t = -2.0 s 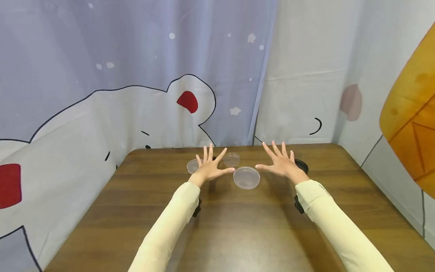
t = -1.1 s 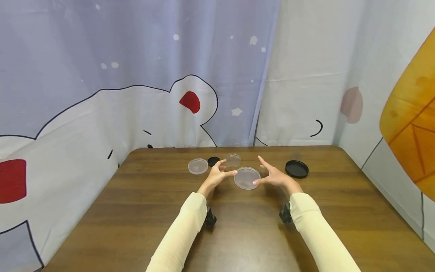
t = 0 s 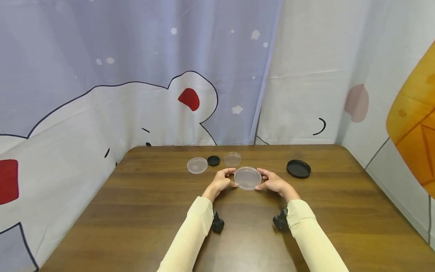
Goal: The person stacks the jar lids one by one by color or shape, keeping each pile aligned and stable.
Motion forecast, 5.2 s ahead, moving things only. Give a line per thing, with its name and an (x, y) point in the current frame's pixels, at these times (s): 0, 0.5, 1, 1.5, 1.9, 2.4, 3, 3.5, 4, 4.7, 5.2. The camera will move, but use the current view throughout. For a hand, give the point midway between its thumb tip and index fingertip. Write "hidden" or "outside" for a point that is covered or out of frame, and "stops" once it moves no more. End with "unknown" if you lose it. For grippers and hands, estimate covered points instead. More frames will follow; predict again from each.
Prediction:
large frosted plastic lid: (248, 178) (244, 178) (233, 180) (229, 186) (229, 187) (229, 188) (229, 188) (220, 187) stops
left hand: (234, 176) (231, 173) (219, 178) (214, 184) (214, 185) (214, 187) (214, 187) (213, 184) (196, 176) (188, 168) (189, 166)
right hand: (254, 178) (250, 178) (240, 180) (235, 185) (235, 187) (234, 187) (235, 188) (238, 181) (227, 164) (201, 163) (202, 163)

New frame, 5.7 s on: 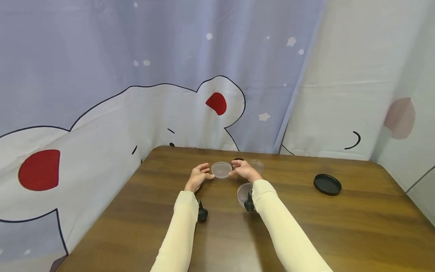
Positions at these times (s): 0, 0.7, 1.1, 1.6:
medium frosted plastic lid: (222, 170) (220, 170) (220, 167) (221, 158)
left hand: (208, 169) (211, 170) (210, 168) (212, 160)
right hand: (228, 167) (227, 168) (224, 165) (227, 156)

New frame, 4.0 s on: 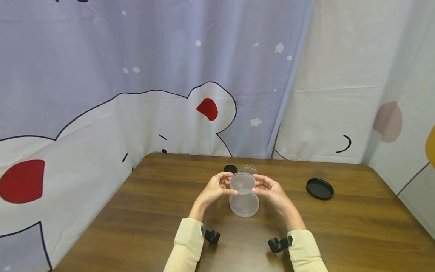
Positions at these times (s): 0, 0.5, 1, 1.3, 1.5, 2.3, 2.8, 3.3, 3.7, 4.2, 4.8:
medium frosted plastic lid: (243, 183) (244, 192) (244, 198) (244, 199) stops
left hand: (233, 183) (234, 192) (235, 197) (235, 198) (235, 198) (235, 199) (235, 197) (233, 194) (233, 178) (239, 175) (239, 175)
right hand: (250, 182) (251, 190) (251, 194) (251, 196) (251, 197) (251, 198) (251, 198) (251, 194) (262, 175) (256, 169) (251, 172)

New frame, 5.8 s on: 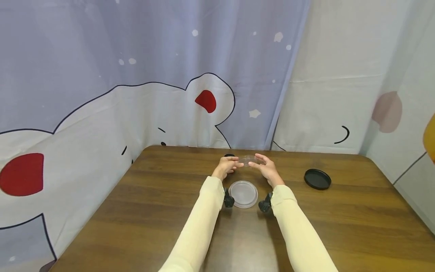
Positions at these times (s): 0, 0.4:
small clear plastic lid: (248, 161) (252, 148)
left hand: (239, 160) (242, 149)
right hand: (250, 157) (255, 145)

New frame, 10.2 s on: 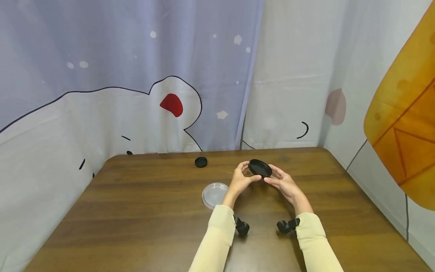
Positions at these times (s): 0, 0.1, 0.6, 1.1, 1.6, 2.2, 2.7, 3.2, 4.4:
large black lid: (260, 168) (259, 170) (255, 179) (256, 183) (256, 184) (255, 186) (255, 187) (255, 187) (246, 183)
left hand: (253, 168) (251, 171) (248, 181) (248, 187) (248, 187) (246, 188) (245, 189) (245, 188) (231, 170)
right hand: (265, 171) (263, 173) (260, 179) (260, 183) (259, 183) (259, 186) (260, 187) (260, 186) (237, 173)

